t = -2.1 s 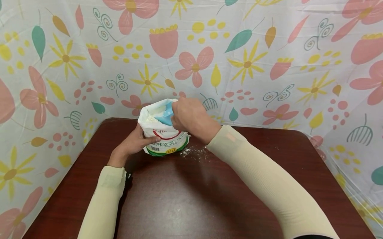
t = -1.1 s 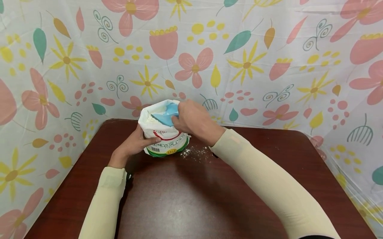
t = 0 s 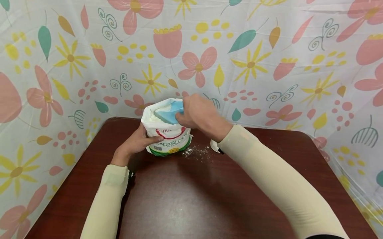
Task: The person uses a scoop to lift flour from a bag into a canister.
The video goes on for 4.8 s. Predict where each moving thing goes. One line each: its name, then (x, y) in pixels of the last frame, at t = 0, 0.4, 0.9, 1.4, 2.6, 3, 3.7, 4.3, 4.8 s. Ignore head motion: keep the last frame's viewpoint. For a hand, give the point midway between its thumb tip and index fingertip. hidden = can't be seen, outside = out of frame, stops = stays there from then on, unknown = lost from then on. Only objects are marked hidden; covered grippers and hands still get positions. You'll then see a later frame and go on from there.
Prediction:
light blue plastic scoop: (171, 113) (174, 113) (179, 112) (185, 112) (223, 121) (235, 128) (241, 132) (240, 133) (237, 131)
right hand: (189, 108) (190, 107) (199, 116) (208, 115) (247, 131) (257, 137) (264, 139) (261, 140) (257, 138)

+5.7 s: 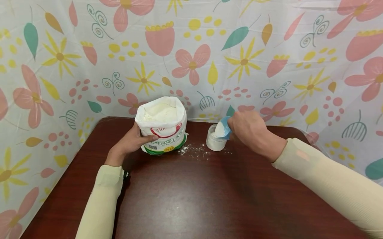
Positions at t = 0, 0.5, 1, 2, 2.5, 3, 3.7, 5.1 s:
light blue plastic scoop: (224, 128) (222, 127) (223, 127) (225, 125) (228, 126) (233, 124) (244, 125) (256, 135)
right hand: (245, 131) (244, 129) (247, 128) (249, 124) (254, 129) (260, 132) (266, 137) (267, 150)

